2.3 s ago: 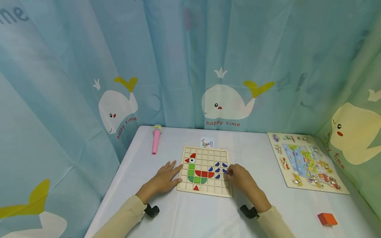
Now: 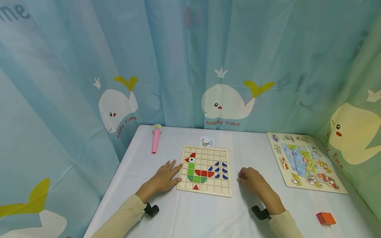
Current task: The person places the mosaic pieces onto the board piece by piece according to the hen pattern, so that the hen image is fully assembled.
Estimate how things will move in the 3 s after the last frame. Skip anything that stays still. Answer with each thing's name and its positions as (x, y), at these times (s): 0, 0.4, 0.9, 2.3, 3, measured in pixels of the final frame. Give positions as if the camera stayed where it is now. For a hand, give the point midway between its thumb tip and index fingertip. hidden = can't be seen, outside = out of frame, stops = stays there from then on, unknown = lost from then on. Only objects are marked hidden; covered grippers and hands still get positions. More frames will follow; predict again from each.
blue semicircle mosaic tile: hidden (240, 178) (240, 178) (225, 181) (225, 184)
right hand: (246, 179) (247, 180) (249, 178) (233, 182) (232, 185)

